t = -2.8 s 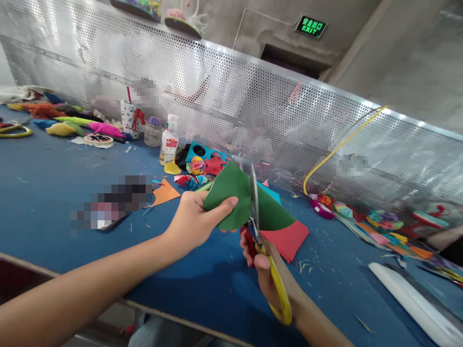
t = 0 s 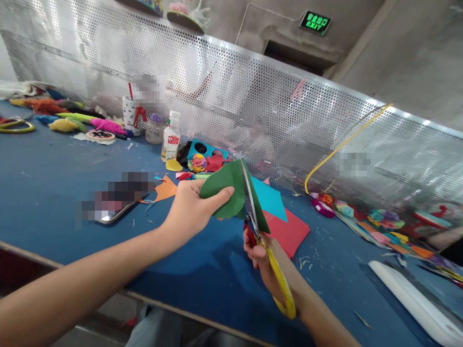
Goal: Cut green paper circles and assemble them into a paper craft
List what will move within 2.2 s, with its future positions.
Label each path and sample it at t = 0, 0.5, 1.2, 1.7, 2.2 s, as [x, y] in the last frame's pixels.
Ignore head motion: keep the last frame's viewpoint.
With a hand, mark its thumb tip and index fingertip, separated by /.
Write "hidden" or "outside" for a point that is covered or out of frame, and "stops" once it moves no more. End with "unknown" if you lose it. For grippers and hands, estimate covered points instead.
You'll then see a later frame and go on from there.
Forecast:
left hand: [234, 188]/[225, 205] [235, 190]/[231, 204] [235, 192]/[231, 204] [233, 186]/[232, 189] [232, 189]/[222, 203]

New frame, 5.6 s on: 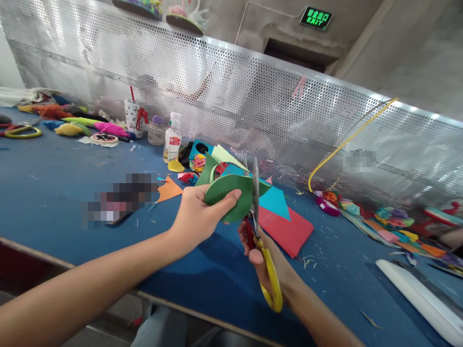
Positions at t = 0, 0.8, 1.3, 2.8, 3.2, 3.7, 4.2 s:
scissors with yellow and red handles: [256, 233] [257, 230] [258, 229] [256, 231] [257, 229] [261, 223] [262, 228]
dark and light green paper sheets: [217, 164] [223, 166] [219, 168] [215, 166] [218, 175] [199, 194] [199, 194]
left hand: [238, 192]/[224, 211] [235, 189]/[232, 197] [236, 194]/[226, 210] [233, 192]/[221, 207] [236, 198]/[224, 212] [235, 193]/[234, 197] [235, 195]/[233, 196]

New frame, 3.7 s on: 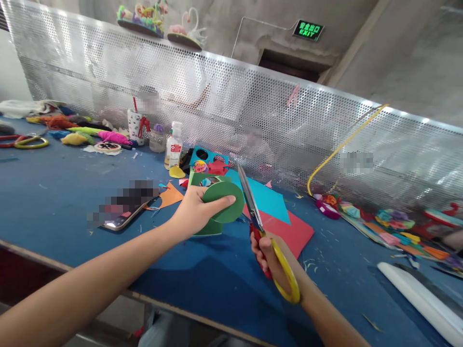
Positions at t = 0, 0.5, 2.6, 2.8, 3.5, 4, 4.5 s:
scissors with yellow and red handles: [260, 227] [258, 232] [264, 227] [253, 227] [246, 221] stops
stack of green paper circles: [224, 202] [223, 203] [223, 202] [227, 209] [236, 222] [244, 224] [245, 225]
left hand: [235, 199]/[234, 202] [235, 200]/[233, 201] [235, 199]/[233, 198] [238, 206]/[236, 209] [241, 231]/[234, 227] [242, 236]/[239, 225] [244, 234]/[241, 229]
right hand: [260, 233]/[255, 248] [255, 244]/[247, 245] [252, 229]/[261, 240] [248, 236]/[259, 238] [255, 220]/[252, 214] [257, 217]/[256, 217] [258, 217]/[257, 218]

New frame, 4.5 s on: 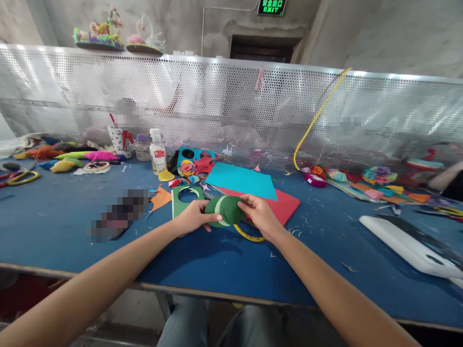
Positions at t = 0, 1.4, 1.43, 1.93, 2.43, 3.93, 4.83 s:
dark and light green paper sheets: [184, 200] [191, 209] [192, 209] [197, 213] hidden [203, 302] [201, 318]
stack of green paper circles: [225, 210] [214, 239] stops
left hand: [224, 217]/[223, 215] [194, 199]/[179, 181] [194, 198]/[179, 180] [198, 200]/[194, 199] unknown
right hand: [236, 201]/[237, 202] [228, 212]/[226, 211] [228, 213]/[226, 211] [228, 216]/[225, 215] [226, 211]/[226, 203] [211, 318]/[210, 261] [221, 336]/[205, 320]

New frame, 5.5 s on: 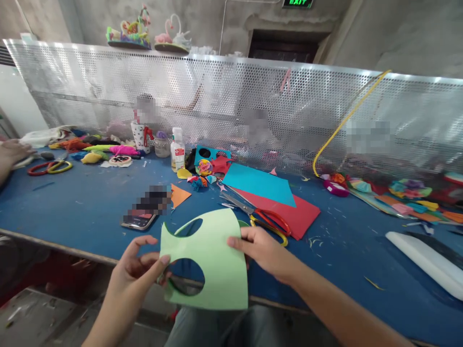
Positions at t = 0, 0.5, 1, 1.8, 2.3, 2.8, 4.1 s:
drawing compass: [229, 204] [229, 204] [229, 204] [229, 202] [220, 221] [215, 228] [205, 231]
left hand: [173, 256]/[161, 243] [181, 246]/[181, 250] [210, 247]/[216, 243] [217, 256]/[200, 224] [221, 266]/[197, 223] [222, 267]/[197, 223] [223, 268]/[200, 219]
right hand: [227, 240]/[226, 250] [216, 229]/[217, 216] [237, 213]/[237, 212] [242, 200]/[241, 201] [225, 199]/[223, 205] [219, 205]/[217, 211] [205, 212]/[205, 216]

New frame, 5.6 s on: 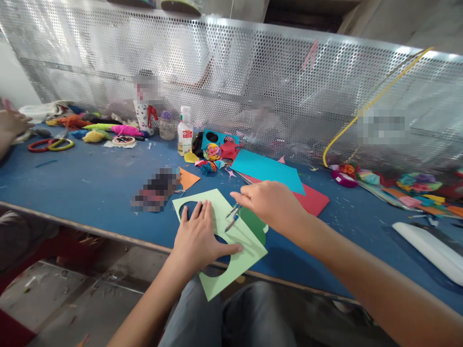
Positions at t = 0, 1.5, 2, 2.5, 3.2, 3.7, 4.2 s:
drawing compass: [234, 216] [236, 212] [228, 205] [222, 199] [237, 213] [227, 207] [240, 180]
right hand: [235, 193]/[251, 203] [243, 196]/[227, 200] unknown

